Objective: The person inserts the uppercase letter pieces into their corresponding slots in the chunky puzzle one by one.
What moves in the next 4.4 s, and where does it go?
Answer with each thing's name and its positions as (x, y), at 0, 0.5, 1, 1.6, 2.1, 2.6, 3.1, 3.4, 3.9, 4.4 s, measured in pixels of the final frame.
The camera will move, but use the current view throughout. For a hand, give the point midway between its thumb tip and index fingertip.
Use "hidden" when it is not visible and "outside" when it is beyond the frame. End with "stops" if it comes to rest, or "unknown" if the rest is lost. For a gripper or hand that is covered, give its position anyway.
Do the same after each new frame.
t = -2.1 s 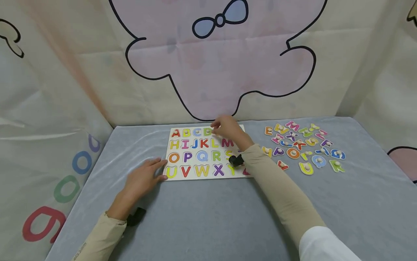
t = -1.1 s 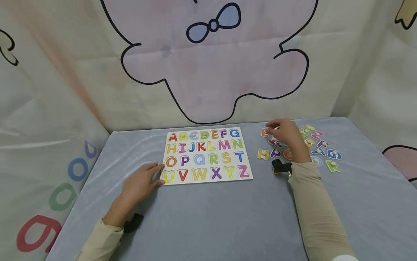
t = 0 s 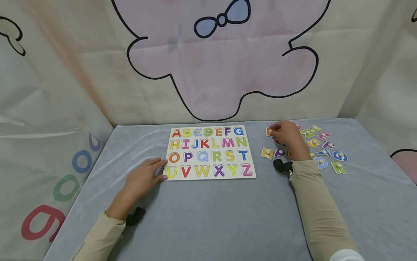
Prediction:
orange letter E piece: (270, 132) (262, 131) (249, 142) (244, 147) (242, 147) (230, 137) (220, 132) stops
right hand: (274, 132) (266, 130) (252, 141) (247, 148) (245, 147) (231, 138) (222, 131) (220, 131) (224, 132) (265, 135)

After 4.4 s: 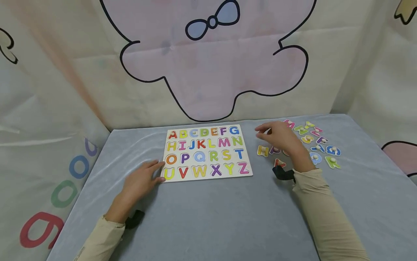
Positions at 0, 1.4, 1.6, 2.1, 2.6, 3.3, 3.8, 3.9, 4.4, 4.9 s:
purple letter F piece: (322, 141) (321, 140) (320, 139) (310, 132) (288, 131) (266, 135) (250, 142) (247, 144) (240, 150) (240, 151)
right hand: (260, 133) (329, 140) (330, 139) (318, 132) (295, 130) (271, 136) (255, 143) (252, 144) (246, 150) (246, 150)

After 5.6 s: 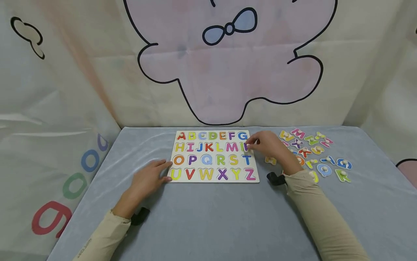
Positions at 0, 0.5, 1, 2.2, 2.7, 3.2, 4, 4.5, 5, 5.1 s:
purple letter F piece: (246, 146) (232, 134) stops
blue letter G piece: (344, 164) (344, 164) (344, 164) (344, 164) (344, 163) (343, 162) (324, 150) (306, 149) (294, 149) (291, 150)
right hand: (249, 146) (235, 134) (235, 133) (344, 151) unknown

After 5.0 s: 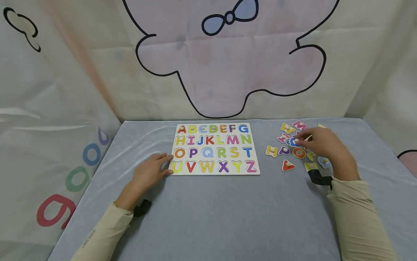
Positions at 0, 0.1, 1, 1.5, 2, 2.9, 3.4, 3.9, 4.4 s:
blue letter G piece: (295, 141) (292, 142) (259, 153) (252, 156) (252, 154) (251, 151) (247, 131) (243, 128) (243, 128)
right hand: (300, 142) (298, 142) (263, 152) (255, 155) (254, 157) (254, 151) (250, 132) (245, 128) (261, 134)

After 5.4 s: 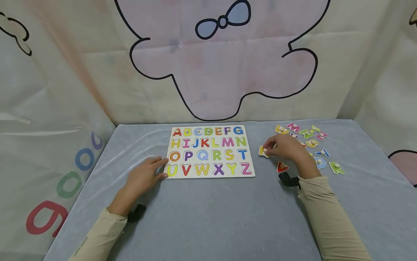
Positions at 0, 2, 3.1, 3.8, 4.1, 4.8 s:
yellow letter H piece: (263, 152) (244, 157) (210, 147) (178, 141) (175, 143) (175, 143)
right hand: (268, 152) (248, 159) (213, 149) (183, 143) (177, 142) (181, 140)

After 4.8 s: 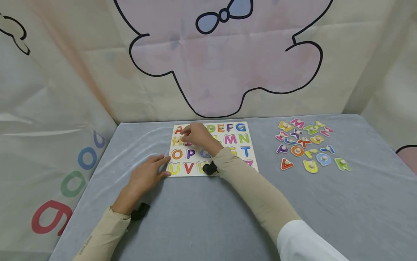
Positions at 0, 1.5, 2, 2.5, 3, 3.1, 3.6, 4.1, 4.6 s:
pink letter I piece: (281, 136) (281, 136) (281, 137) (272, 137) (267, 140) (267, 141) (265, 140) (237, 137) hidden
right hand: (183, 138) (286, 134) (286, 136) (275, 137) (270, 141) (270, 141) (269, 140) (240, 137) unknown

